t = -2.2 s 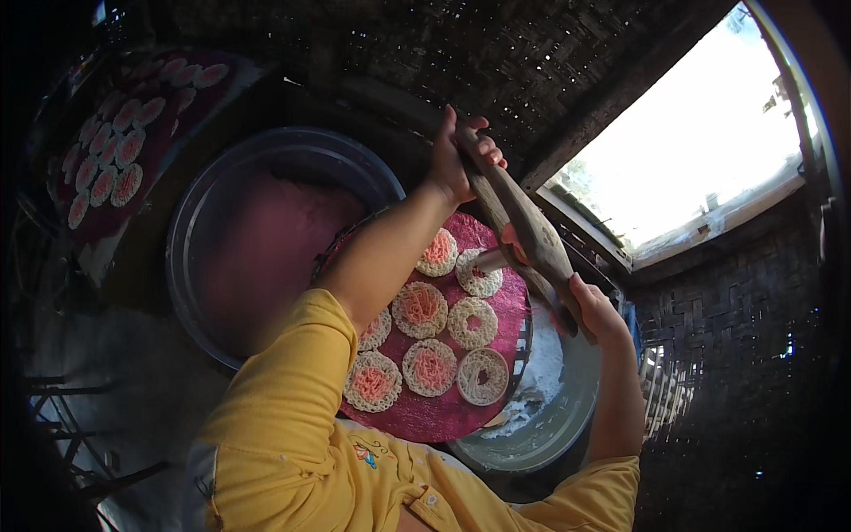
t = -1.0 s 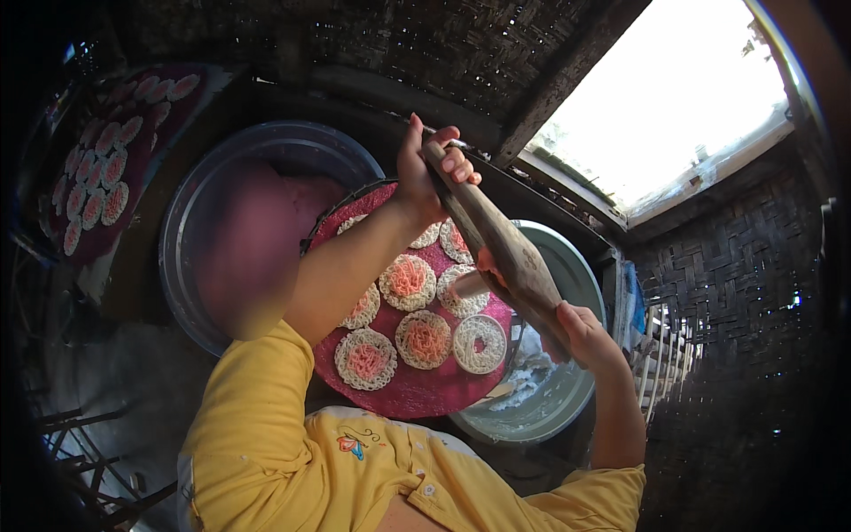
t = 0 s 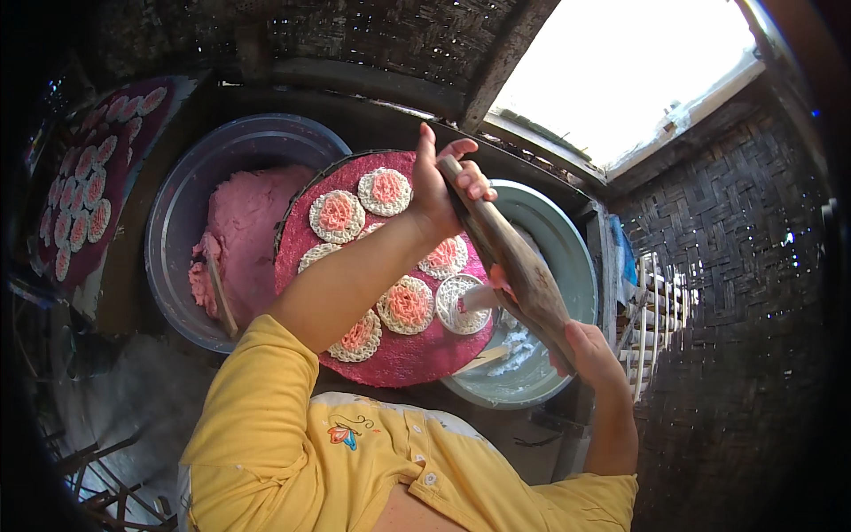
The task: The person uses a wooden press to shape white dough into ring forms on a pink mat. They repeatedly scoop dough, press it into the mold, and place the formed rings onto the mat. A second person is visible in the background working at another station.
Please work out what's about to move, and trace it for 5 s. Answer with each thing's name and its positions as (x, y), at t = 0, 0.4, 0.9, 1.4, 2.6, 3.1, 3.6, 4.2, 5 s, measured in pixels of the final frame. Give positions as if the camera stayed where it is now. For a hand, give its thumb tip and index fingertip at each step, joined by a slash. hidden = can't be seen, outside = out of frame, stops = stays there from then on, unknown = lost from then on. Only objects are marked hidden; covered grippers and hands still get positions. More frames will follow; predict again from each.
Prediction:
wooden dough press with metal tube (pink dough): (516, 270) (514, 276) (554, 253) (200, 359) (238, 332) (234, 338) stops
white ring mold: (463, 305) (463, 305) (463, 305) (464, 296) (330, 391) (328, 383) stops
round pink mat with nine dough rings: (386, 273) (386, 273) (386, 273) (386, 273) (386, 273) (386, 273) (386, 273) (390, 255) (341, 214)
left hand: (417, 128)/(471, 144) (412, 138)/(463, 152) (450, 143)/(515, 149) (218, 349)/(180, 307) (252, 350)/(236, 338) (237, 350)/(216, 338) (282, 236)/(271, 212) (351, 165)/(338, 161) (290, 99)/(290, 91)
right hand: (565, 320)/(553, 348) (560, 323)/(543, 328) (551, 387)/(532, 354) (497, 311)/(499, 312) (353, 385)/(357, 379) (352, 372)/(357, 370) (463, 359)/(469, 352) (460, 352)/(471, 328) (482, 315)/(509, 257)

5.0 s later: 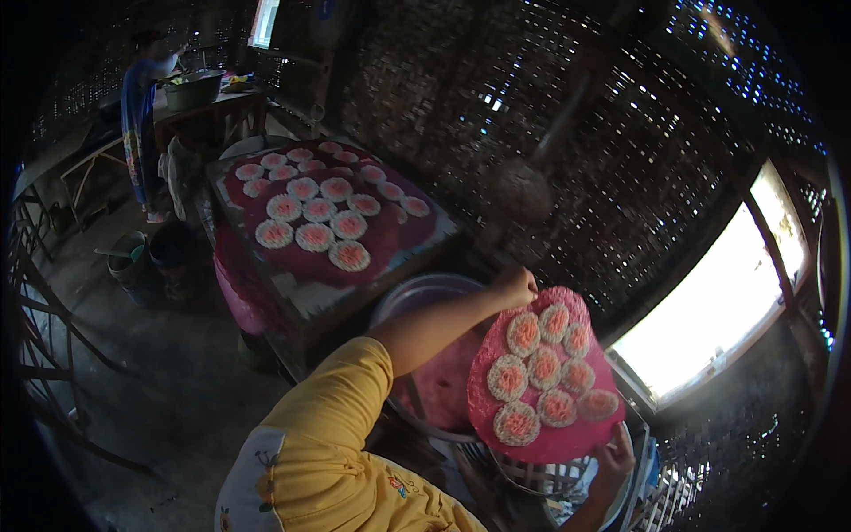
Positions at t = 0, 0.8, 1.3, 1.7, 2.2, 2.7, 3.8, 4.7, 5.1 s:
round pink mat with nine dough rings: (543, 379) (354, 176) (341, 177) stops
round light pink mat: hidden hidden hidden (259, 269) (241, 250) (231, 262) (269, 306) (302, 280) (540, 374)
left hand: (534, 298)/(533, 292) (316, 136)/(314, 136) (226, 148)/(226, 144) (257, 274)/(254, 279) (210, 242)/(216, 239) (220, 280)/(228, 282) (310, 278)/(317, 277) (338, 338)/(344, 308) (292, 351)/(306, 312)
right hand: (599, 446)/(617, 422) (419, 191)/(423, 176) (451, 229)/(455, 212) (526, 361)/(536, 348) (516, 493)/(529, 478) (484, 480)/(492, 466) (450, 490)/(456, 471) (366, 353)/(399, 311) (582, 423)/(588, 413)

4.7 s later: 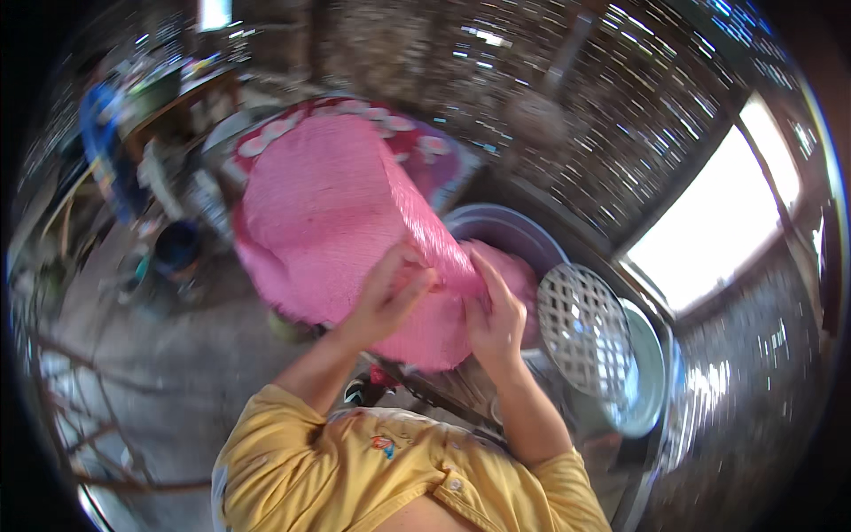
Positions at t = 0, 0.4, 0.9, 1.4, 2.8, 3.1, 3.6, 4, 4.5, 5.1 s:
wooden press base with metal barrel (white dough): hidden (568, 397) (568, 397) (568, 397) (568, 397) (571, 410) (579, 420) (603, 429) (672, 429) (696, 388)
wooden press handle with white plunger: hidden hidden hidden hidden hidden (543, 432) (541, 434) (558, 447) (644, 456) (672, 415)
white ring mold: (506, 407) (506, 407) (506, 407) (506, 407) (506, 407) (506, 407) (506, 407) (506, 407) (548, 348) (566, 345)
round light pink mat: (366, 239) (580, 289) (576, 323) (589, 332) stops
left hand: (434, 286)/(433, 256) (382, 311)/(382, 270) (346, 326)/(346, 291) (357, 335)/(360, 307) (519, 376)/(526, 367) (558, 397)/(567, 386) (571, 400)/(574, 390) (581, 404)/(582, 395) (559, 376)/(579, 318) (581, 360)/(593, 302)
right hand: (454, 294)/(479, 248) (622, 330)/(626, 321) (624, 357)/(626, 348) (556, 388)/(562, 385) (554, 434)/(568, 421) (539, 437)/(561, 420) (542, 439)/(553, 418) (578, 475)/(579, 460) (634, 502)/(632, 485) (650, 467)/(641, 451)

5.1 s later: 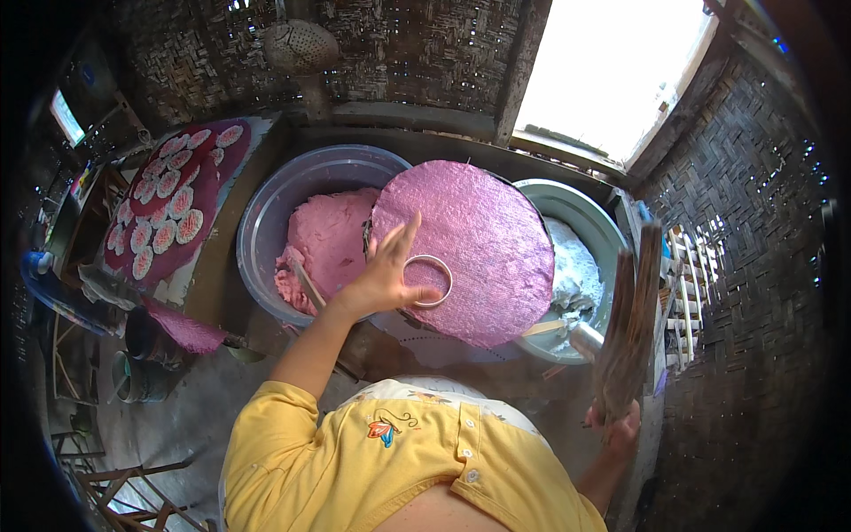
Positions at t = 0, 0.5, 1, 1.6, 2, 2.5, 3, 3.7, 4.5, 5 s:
wooden press base with metal barrel (white dough): (614, 339) (582, 198) (517, 272) (298, 228) (186, 288) (187, 288) (172, 302) (157, 319) (128, 285) (120, 312)
wooden press handle with white plunger: (638, 332) (617, 194) (620, 310) (470, 225) (278, 233) (276, 241) (250, 248) (233, 248) (216, 241) (227, 272)
wooden spatula for white dough: (543, 327) (543, 327) (543, 327) (543, 327) (543, 327) (543, 327) (543, 327) (605, 346) (619, 282) (618, 300)
left hand: (440, 299)/(426, 214) (552, 201)/(536, 195) (481, 291)/(479, 271) (312, 238)/(331, 217) (178, 270)/(191, 258) (178, 275)/(192, 262) (164, 287)/(173, 269) (150, 290)/(162, 276) (139, 289)/(153, 270) (130, 315)/(141, 292)
right hand: (612, 423)/(601, 394) (619, 208)/(599, 190) (621, 287)/(657, 226) (573, 263)/(582, 219) (440, 313)/(438, 305) (456, 271)/(451, 272) (575, 288)/(577, 288) (596, 341)/(599, 342) (604, 289)/(601, 291) (611, 309)/(604, 311)

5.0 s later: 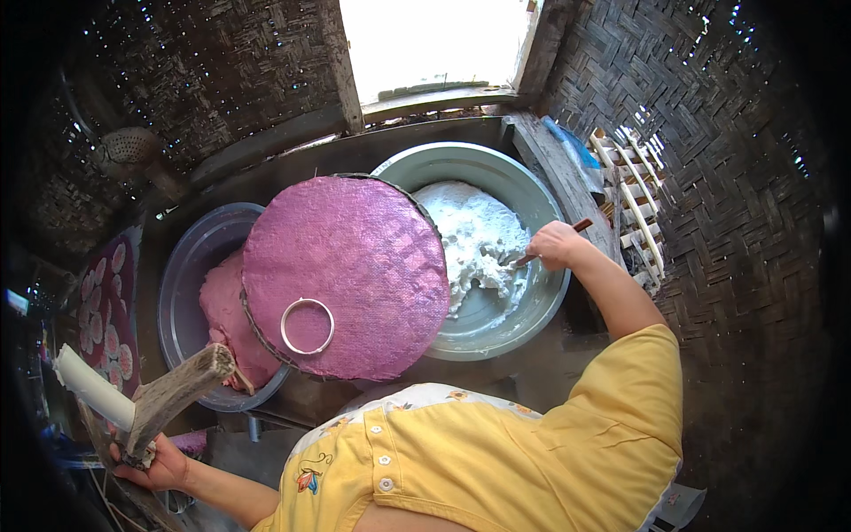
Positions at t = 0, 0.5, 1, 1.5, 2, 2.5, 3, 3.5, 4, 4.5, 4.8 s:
wooden press base with metal barrel (white dough): (117, 465) (144, 387) (255, 374) (228, 363) (254, 342) (216, 337) (225, 341) (239, 340) (247, 283) (293, 223) (323, 227)
wooden press handle with white plunger: (157, 403) (253, 389) (264, 435) (261, 409) (269, 411) (261, 396) (255, 415) (260, 401) (331, 377) (380, 326) (395, 326)
wooden spatula for white dough: (548, 247) (522, 251) (325, 342) (234, 407) (276, 353) (295, 273) (302, 284) (319, 305) (406, 263) (446, 278) (450, 234)
left hand: (119, 474)/(114, 456) (172, 368)/(167, 351) (264, 380)/(244, 338) (229, 356)/(218, 324) (252, 347)/(241, 312) (222, 339)/(218, 311) (228, 347)/(208, 311) (237, 343)/(225, 309) (250, 272)/(233, 230) (307, 225)/(300, 194) (325, 229)/(317, 199)
right hand: (547, 256)/(540, 258) (550, 260)/(522, 269) (368, 322)/(344, 296) (259, 386)/(238, 381) (236, 374)/(241, 376) (289, 304)/(286, 278) (260, 350)/(280, 308) (249, 373)/(241, 366) (377, 321)/(390, 302) (402, 324)/(414, 313) (414, 284)/(423, 278)

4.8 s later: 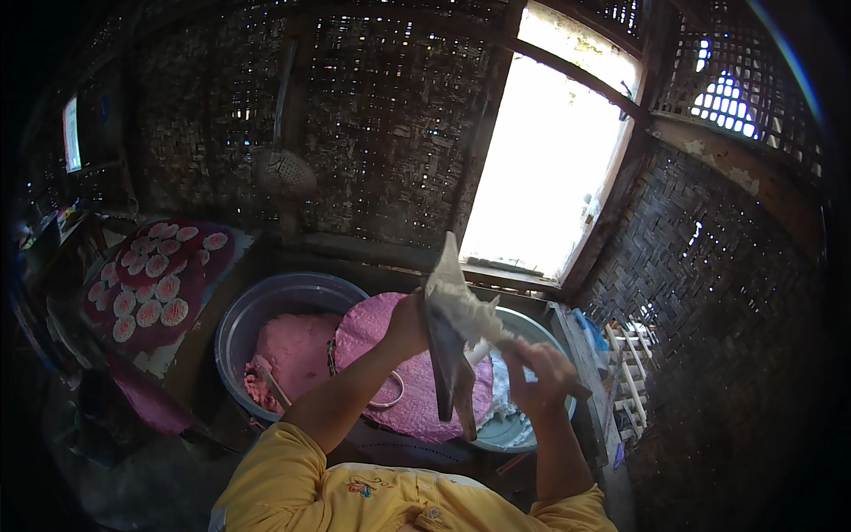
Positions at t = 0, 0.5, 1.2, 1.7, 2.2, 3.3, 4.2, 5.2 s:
wooden press base with metal barrel (white dough): (445, 319) (322, 304) (354, 358) (383, 368) (376, 358) (382, 349) (374, 330) (271, 361)
wooden press handle with white plunger: (464, 396) (422, 357) (447, 332) (394, 345) (419, 324) (399, 330) (384, 320) (241, 355)
white ring mold: (384, 388) (384, 388) (384, 388) (384, 388) (384, 388) (384, 388) (384, 388) (378, 367)
wooden spatula for white dough: (516, 350) (519, 445) (519, 445) (519, 445) (519, 445) (519, 445) (519, 445) hidden
left hand: (450, 320)/(447, 302) (377, 303)/(371, 294) (368, 395)/(371, 355) (390, 396)/(385, 379) (325, 296)/(360, 250) (314, 281)/(331, 285) (289, 266)/(329, 261) (290, 349)/(277, 319)
right hand: (507, 355)/(518, 348) (535, 394)/(541, 374) (424, 389)/(454, 300) (394, 421)/(398, 354) (473, 379)/(425, 397) (439, 353)/(440, 378) (424, 351)/(424, 354) (403, 359)/(406, 361)

